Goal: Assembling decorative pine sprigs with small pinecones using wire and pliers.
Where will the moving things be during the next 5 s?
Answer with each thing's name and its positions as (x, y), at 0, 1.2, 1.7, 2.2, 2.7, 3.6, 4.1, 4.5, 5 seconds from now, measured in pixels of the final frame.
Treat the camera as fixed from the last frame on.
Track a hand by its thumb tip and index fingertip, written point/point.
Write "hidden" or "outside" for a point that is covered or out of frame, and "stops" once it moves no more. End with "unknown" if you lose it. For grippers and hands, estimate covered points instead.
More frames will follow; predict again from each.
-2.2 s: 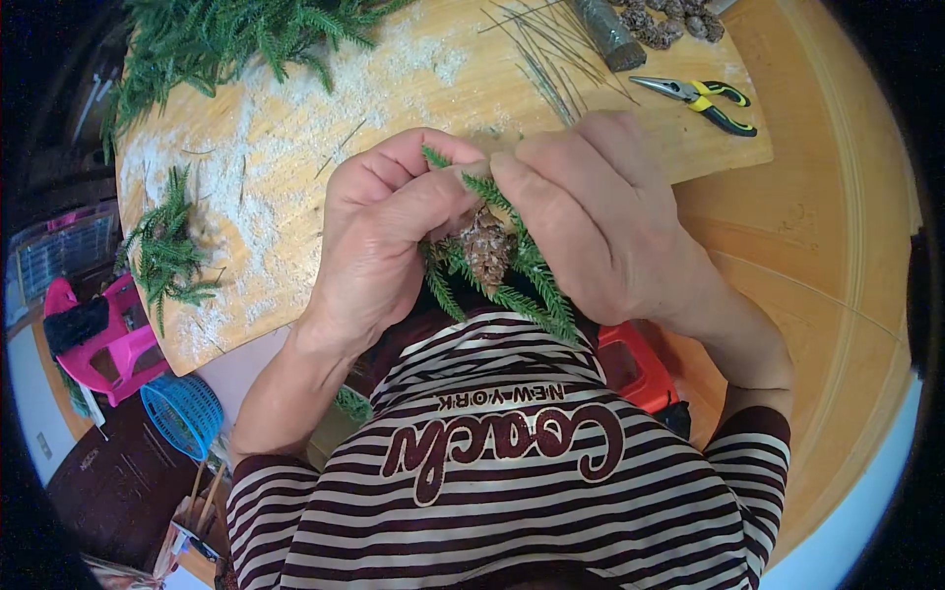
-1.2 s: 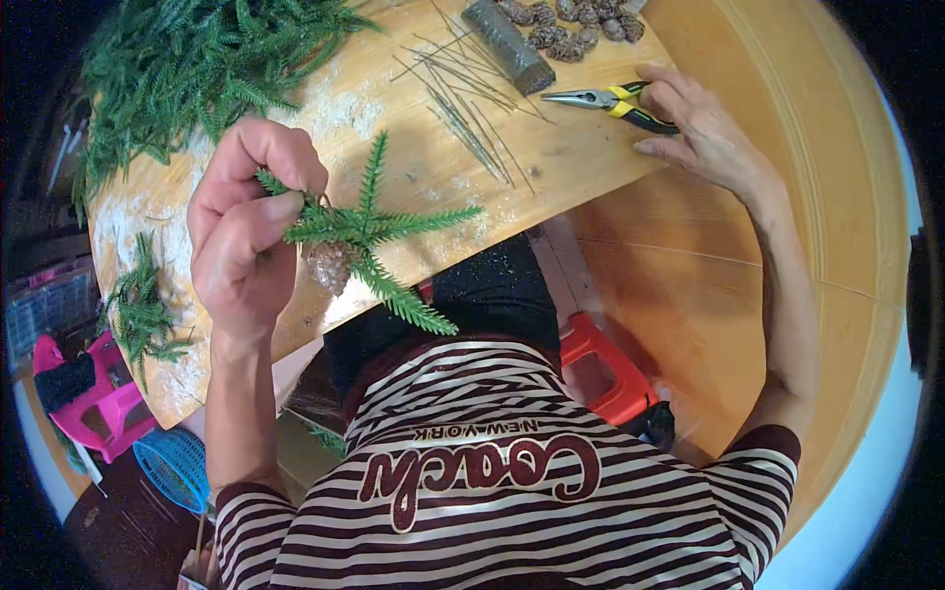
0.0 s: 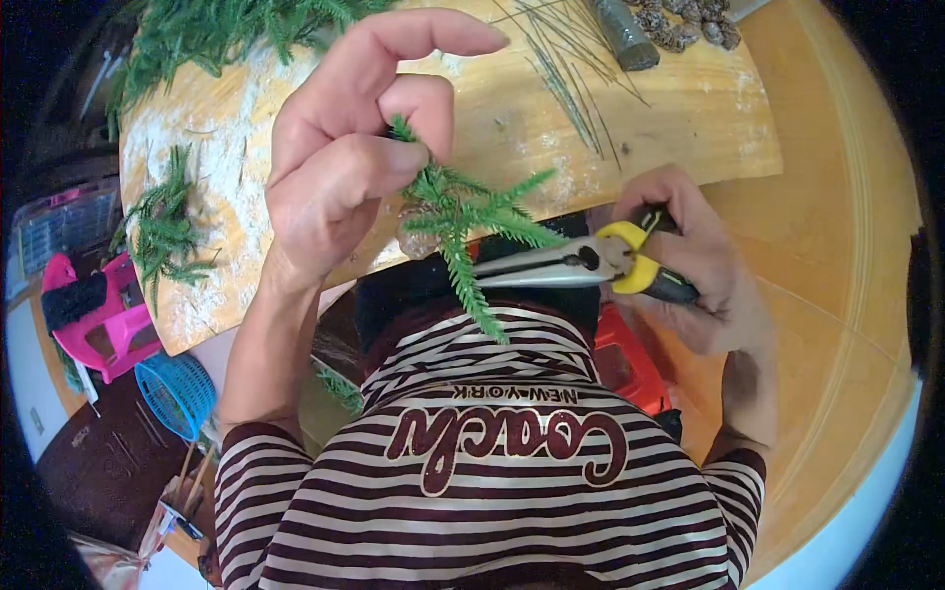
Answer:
pine sprig with attached pinecone: (447, 215) (453, 238) (477, 236) (481, 235) (481, 240) (478, 228) (453, 223) (471, 219) (463, 189)
yellow and black pliers: (614, 261) (577, 220) (599, 199) (607, 216) (600, 219) (619, 200) (590, 187) (582, 192) (631, 146)
left hand: (410, 156)/(448, 30) (459, 174)/(520, 68) (481, 171)/(535, 77) (487, 174)/(542, 88) (490, 182)/(540, 93) (486, 164)/(543, 74) (444, 142)/(540, 68) (461, 133)/(554, 68) (443, 110)/(518, 46)
right hand: (645, 292)/(634, 270) (605, 291)/(601, 249) (614, 259)/(599, 222) (626, 290)/(617, 235) (616, 277)/(599, 235) (622, 263)/(609, 222) (602, 249)/(598, 205) (587, 241)/(573, 205) (621, 223)/(599, 176)

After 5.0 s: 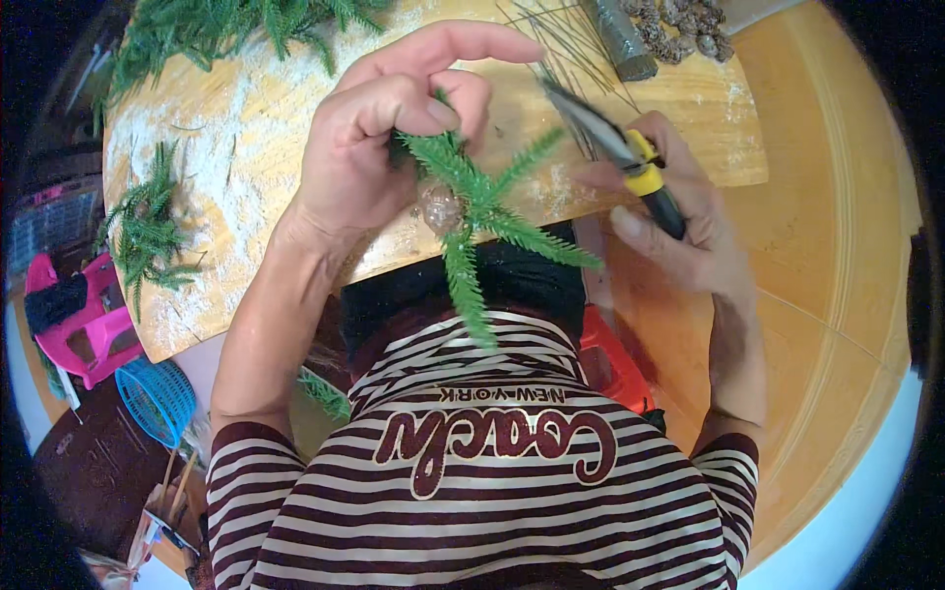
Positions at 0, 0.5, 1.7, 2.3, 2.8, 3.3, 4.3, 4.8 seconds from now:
pine sprig with attached pinecone: (465, 195) (446, 111) (332, 62) (59, 203) hidden hidden hidden hidden
yellow and black pliers: (632, 156) (623, 174) (730, 157) (697, 114) (687, 118) (696, 120) stops
small bunch of pine trimmings: (149, 230) (149, 230) (149, 230) (149, 230) (121, 269) (225, 445) hidden hidden
left hand: (452, 113)/(523, 52) (421, 71)/outside (229, 86)/(180, 13) (75, 236)/(54, 230) (157, 235)/(117, 205) (228, 449)/(209, 417) (671, 395)/(645, 369) (557, 355)/(574, 311)
right hand: (616, 230)/(595, 184) (620, 252)/(622, 201) (716, 204)/(722, 187) (724, 142)/(726, 119) (690, 165)/(684, 144) (527, 148)/(518, 128) (320, 372)/(320, 360) (402, 434)/(413, 420)

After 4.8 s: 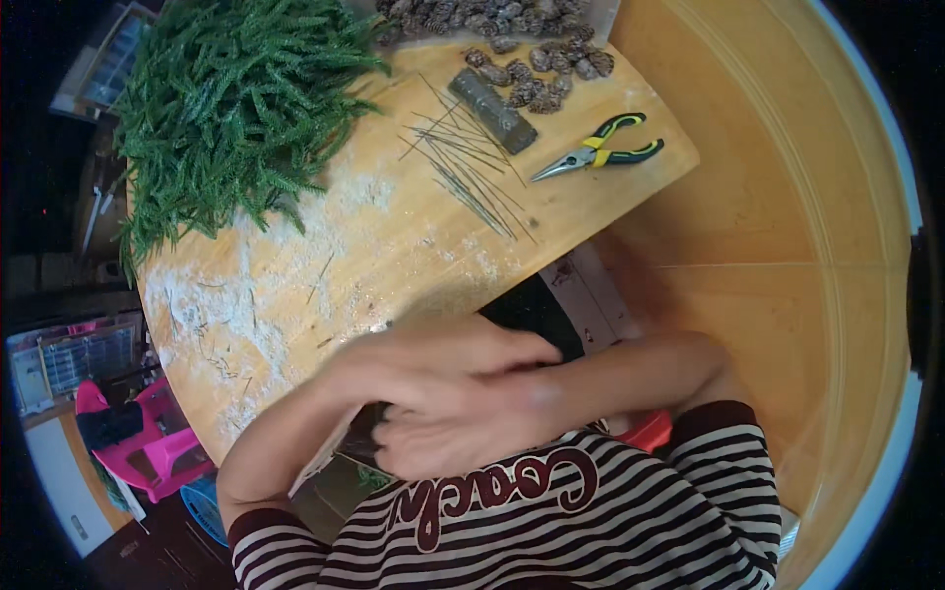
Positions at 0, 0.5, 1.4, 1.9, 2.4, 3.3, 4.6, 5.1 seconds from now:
thin piece of wire: hidden hidden (484, 164) (553, 151) (577, 141) (449, 203) (462, 207) (452, 223)
small brown pinecone: hidden hidden hidden hidden hidden (422, 186) (447, 210) (433, 217)
left hand: (523, 399)/(542, 360) (466, 186)/(465, 175) (436, 187)/(434, 177) (445, 80)/(440, 74) (474, 62)/(483, 51) (414, 209)/(405, 169) (434, 209)/(433, 186) (405, 194)/(427, 188)
right hand: (423, 486)/(433, 475) (501, 350)/(505, 339) (515, 193)/(523, 179) (581, 173)/(583, 170) (595, 169)/(591, 168) (483, 224)/(471, 223) (477, 221)/(456, 190) (480, 240)/(472, 229)

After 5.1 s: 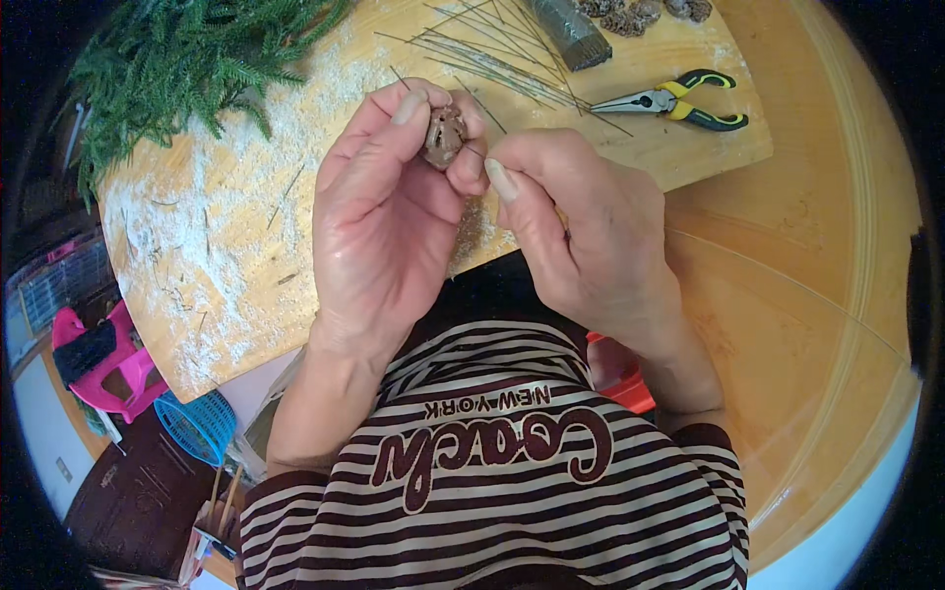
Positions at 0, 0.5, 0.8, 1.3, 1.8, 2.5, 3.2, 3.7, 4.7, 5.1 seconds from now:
thin piece of wire: (472, 149) (518, 204) (521, 224) (534, 259) (551, 260) (534, 210) (502, 247) (496, 273) hidden hidden
small brown pinecone: (444, 136) (504, 196) (494, 215) (514, 243) (523, 237) (523, 237) (474, 258) (471, 276) (538, 333) (524, 236)
left hand: (404, 96)/(441, 90) (500, 169)/(512, 162) (525, 242)/(516, 196) (537, 278)/(542, 230) (537, 270)/(538, 218) (509, 238)/(544, 226) (474, 282)/(512, 224) (467, 289)/(498, 252) (533, 343)/(549, 316) (521, 251)/(529, 223)
right hand: (509, 178)/(501, 162) (572, 222)/(558, 211) (578, 233)/(571, 227) (549, 195)/(540, 194) (554, 184)/(569, 198) (555, 196)/(575, 217) (509, 261)/(505, 239) (532, 273)/(510, 264) (580, 352)/(596, 344) (574, 235)/(584, 246)

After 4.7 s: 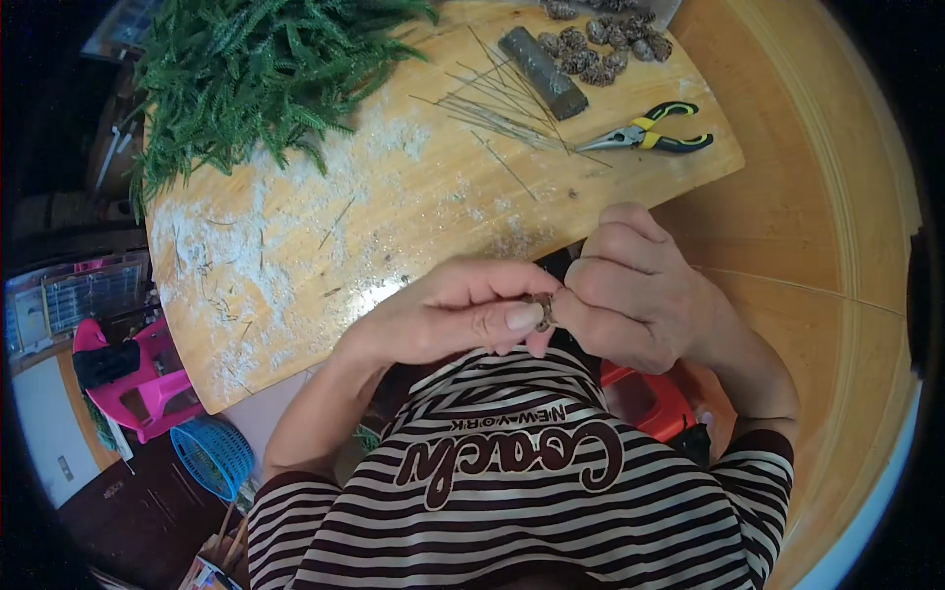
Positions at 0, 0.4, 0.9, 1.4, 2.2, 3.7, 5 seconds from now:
thin piece of wire: hidden hidden (513, 216) (478, 229) (419, 136) (311, 144) (413, 151)
small brown pinecone: (539, 311) (524, 238) (485, 238) (457, 250) (410, 170) (321, 174) (418, 190)
green pine sprig: hidden hidden hidden hidden hidden (251, 222) (367, 223)
left hand: (534, 315)/(549, 301) (524, 252)/(526, 226) (496, 252)/(486, 218) (468, 261)/(454, 225) (410, 203)/(374, 133) (216, 219)/(214, 200) (333, 251)/(342, 236)
right hand: (576, 327)/(585, 311) (557, 227)/(566, 235) (574, 190)/(580, 212) (496, 244)/(495, 227) (422, 167)/(412, 137) (331, 183)/(315, 151) (432, 177)/(412, 158)

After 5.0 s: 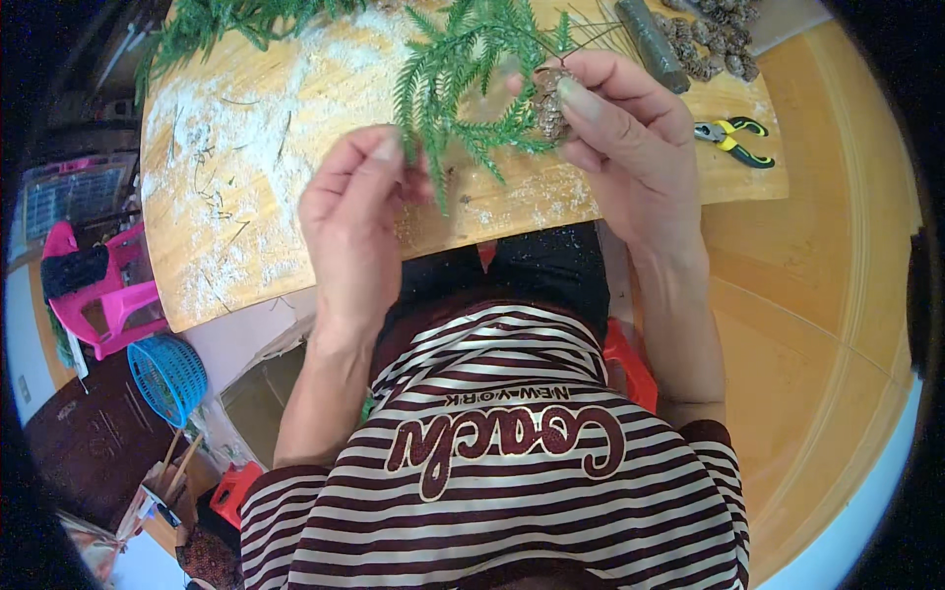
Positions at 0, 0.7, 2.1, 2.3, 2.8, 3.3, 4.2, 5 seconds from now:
thin piece of wire: (563, 62) (637, 112) (600, 75) (594, 73) (549, 100) (500, 132) hidden hidden
small brown pinecone: (552, 103) (616, 144) (579, 104) (573, 106) (574, 207) (530, 159) (509, 158) (521, 192)
green pine sprig: (461, 124) (476, 143) (501, 167) (509, 165) (484, 183) (477, 180) (480, 146) (494, 164)
left hand: (394, 150)/(407, 137) (439, 148)/(443, 115) (424, 143)/(438, 124) (444, 147)/(458, 121) (423, 125)/(430, 104) (430, 132)/(439, 113) (447, 167)/(455, 142) (494, 188)/(484, 164)
right hand: (581, 96)/(553, 69) (641, 141)/(625, 108) (603, 103)/(577, 85) (598, 102)/(572, 85) (575, 214)/(580, 164) (522, 172)/(528, 140) (503, 169)/(506, 121) (521, 201)/(521, 150)

